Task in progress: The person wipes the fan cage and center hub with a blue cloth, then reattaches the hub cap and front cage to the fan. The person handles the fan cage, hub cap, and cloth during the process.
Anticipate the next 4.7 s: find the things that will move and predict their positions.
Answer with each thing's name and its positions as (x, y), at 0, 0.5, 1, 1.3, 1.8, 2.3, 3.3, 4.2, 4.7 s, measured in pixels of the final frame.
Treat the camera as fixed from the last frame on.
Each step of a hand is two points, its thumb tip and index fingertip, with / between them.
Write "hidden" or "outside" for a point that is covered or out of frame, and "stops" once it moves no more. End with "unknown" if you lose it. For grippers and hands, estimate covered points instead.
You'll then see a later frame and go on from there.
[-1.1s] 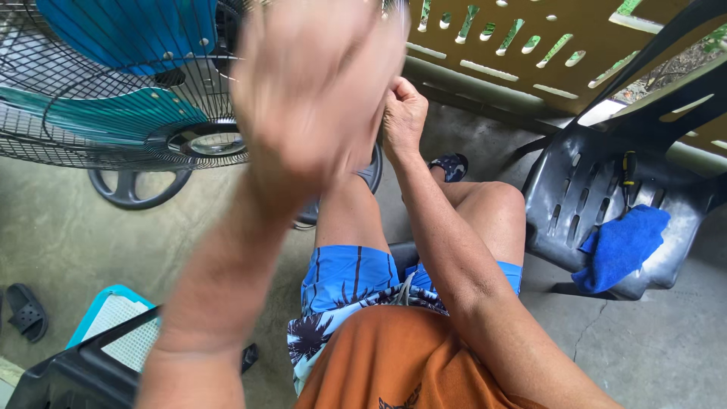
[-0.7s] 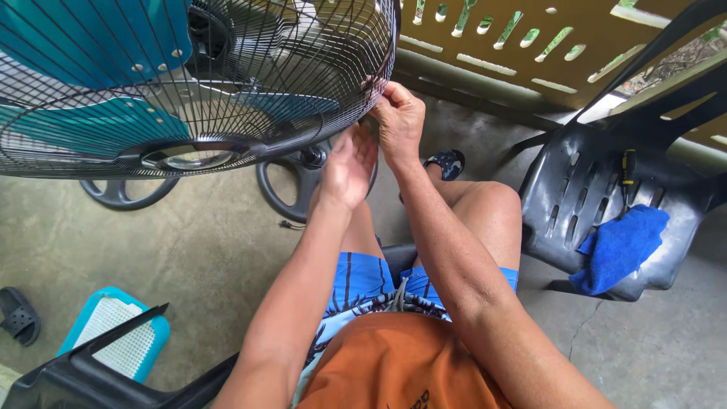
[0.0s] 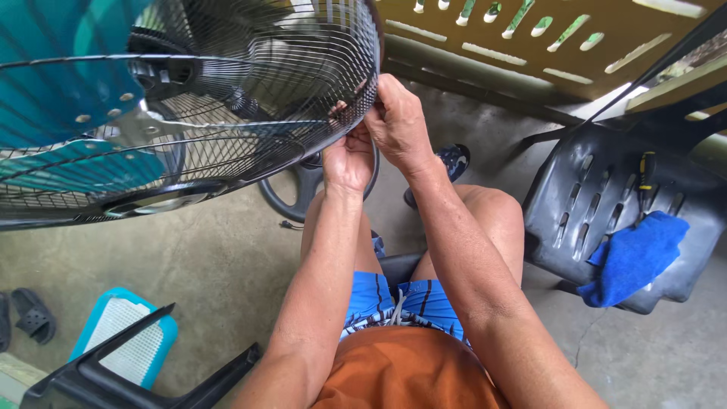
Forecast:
black wire fan cage with teal blades inside: (176, 102) (194, 99) (213, 91) (191, 100) (237, 103) (230, 85) (163, 111) (197, 103) (192, 104)
left hand: (338, 113)/(345, 107) (341, 110)/(349, 103) (353, 113)/(365, 94) (361, 128)/(366, 105) (274, 169)/(281, 168) (77, 205)/(94, 179) (72, 215)/(71, 199) (59, 256)/(65, 215) (47, 263)/(37, 218)
right hand: (362, 102)/(361, 90) (370, 109)/(367, 94) (342, 132)/(370, 88) (342, 135)/(361, 91) (331, 141)/(344, 101) (247, 196)/(253, 180) (281, 157)/(295, 136) (352, 111)/(308, 81) (360, 114)/(317, 86)

